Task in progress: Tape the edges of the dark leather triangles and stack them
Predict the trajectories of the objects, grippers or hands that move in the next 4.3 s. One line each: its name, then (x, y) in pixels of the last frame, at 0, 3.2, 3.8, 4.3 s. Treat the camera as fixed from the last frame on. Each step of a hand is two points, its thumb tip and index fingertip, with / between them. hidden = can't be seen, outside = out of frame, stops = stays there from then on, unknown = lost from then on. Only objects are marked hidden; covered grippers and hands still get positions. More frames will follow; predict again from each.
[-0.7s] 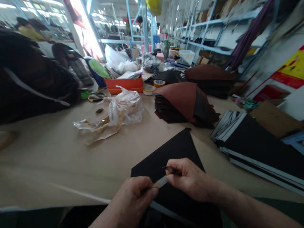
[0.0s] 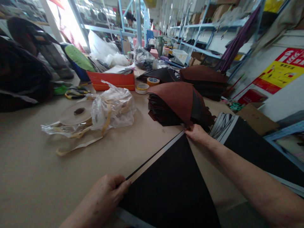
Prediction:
yellow-handled knife: (188, 128) (127, 183) (137, 200) (129, 212)
double-sided tape strip: (154, 157) outside (117, 198) outside
left hand: (131, 180)/(122, 198) outside (109, 206)/(107, 208) (106, 204)/(105, 208)
right hand: (186, 130)/(185, 131) (123, 190)/(128, 186) (125, 198)/(126, 200) (123, 204)/(117, 190)

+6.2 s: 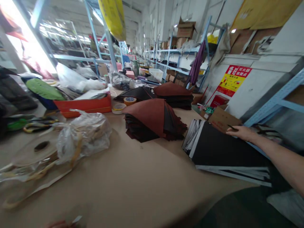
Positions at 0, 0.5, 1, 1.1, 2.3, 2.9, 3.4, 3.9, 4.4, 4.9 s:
dark leather triangle: (223, 149) (207, 158) stops
dark leather triangle: (150, 114) (150, 114) (145, 108) (148, 104) (123, 188) stops
yellow-handled knife: (233, 129) (157, 135) hidden hidden (133, 195) (144, 191) (187, 178) (187, 183) (185, 183) (174, 191)
double-sided tape strip: hidden hidden (73, 224) (73, 222) outside (132, 221) (150, 212) (152, 211) (151, 212) (142, 220)
right hand: (224, 128)/(229, 129) (164, 136)/(154, 128) (159, 115)/(157, 115) (161, 100)/(159, 100) (123, 210)/(123, 205) (145, 206)/(149, 208) (185, 189)/(189, 191) (187, 190)/(189, 194) (185, 189)/(184, 188) (169, 199)/(171, 201)

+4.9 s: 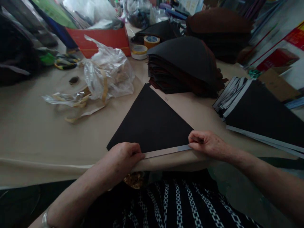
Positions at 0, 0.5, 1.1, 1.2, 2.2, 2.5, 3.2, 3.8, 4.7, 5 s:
dark leather triangle: (150, 122) (150, 122) (150, 122) (150, 122) (150, 122) (150, 122) (150, 122) (150, 122) (150, 122) (154, 127)
yellow-handled knife: (197, 140) (195, 142) (195, 142) (195, 142) (134, 175) (128, 175) (122, 171) (123, 177) (183, 127) (190, 124)
double-sided tape strip: (166, 151) (135, 160) (113, 166) (113, 166) (67, 174) (53, 179) (43, 186) (37, 189) (46, 192) (78, 172)
left hand: (143, 155)/(136, 164) (59, 174)/(53, 184) outside outside outside outside (100, 168)/(99, 165) (99, 166)/(97, 170) (111, 172)/(110, 181) (123, 162)/(125, 169)
right hand: (191, 145)/(193, 146) (188, 148)/(191, 150) (189, 151)/(189, 149) (189, 151)/(189, 149) (135, 168)/(122, 166) (126, 175)/(111, 170) (114, 167)/(110, 158) (118, 169)/(109, 162) (181, 128)/(180, 132) (184, 128)/(185, 123)

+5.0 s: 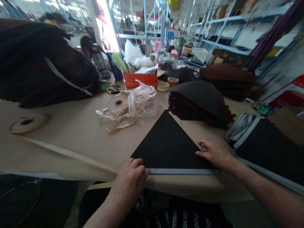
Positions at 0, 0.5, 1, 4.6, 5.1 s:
dark leather triangle: (170, 146) (189, 170) (196, 169) stops
yellow-handled knife: (203, 148) (230, 182) (212, 168) (207, 126) (204, 128)
double-sided tape strip: (114, 171) (164, 171) (178, 170) (145, 198) (131, 207)
left hand: (145, 171)/(145, 178) (158, 171)/(157, 178) (178, 171)/(176, 179) unknown
right hand: (198, 151)/(199, 147) (224, 187)/(231, 192) (204, 174)/(201, 171) (202, 130)/(203, 129) (199, 131)/(200, 129)

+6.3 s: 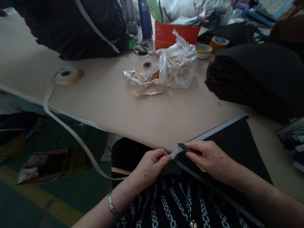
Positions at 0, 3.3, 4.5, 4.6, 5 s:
dark leather triangle: (259, 68) (259, 68) (247, 51) (219, 80) (205, 117)
yellow-handled knife: (191, 156) hidden (273, 70) (244, 107) (242, 150)
double-sided tape strip: (174, 154) (174, 118) (174, 116) (166, 109) (204, 146)
left hand: (172, 156)/(170, 165) (172, 122)/(169, 124) (172, 119)/(169, 124) (165, 115)/(163, 119) (198, 147)/(194, 156)
right hand: (187, 153)/(181, 153) (288, 62)/(273, 65) (273, 70)/(256, 73) (251, 108)/(242, 109) (235, 153)/(226, 140)

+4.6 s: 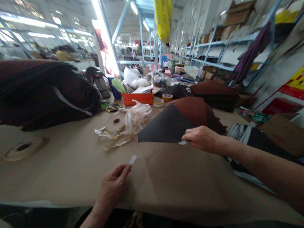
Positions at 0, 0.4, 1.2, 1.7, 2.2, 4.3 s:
dark leather triangle: (166, 127) (169, 155) stops
yellow-handled knife: (184, 142) (200, 178) (221, 154) (223, 168) (221, 169) (205, 173)
double-sided tape strip: (133, 160) (167, 187) (190, 176) (188, 180) (188, 180) (138, 196)
left hand: (131, 167)/(132, 170) (162, 191)/(161, 202) (170, 188)/(162, 200) (165, 185)/(155, 195) (165, 183)/(156, 193) unknown
right hand: (187, 143)/(184, 144) (196, 183)/(189, 172) (214, 163)/(217, 165) (221, 173)/(224, 178) (222, 174)/(223, 179) (201, 183)/(204, 184)

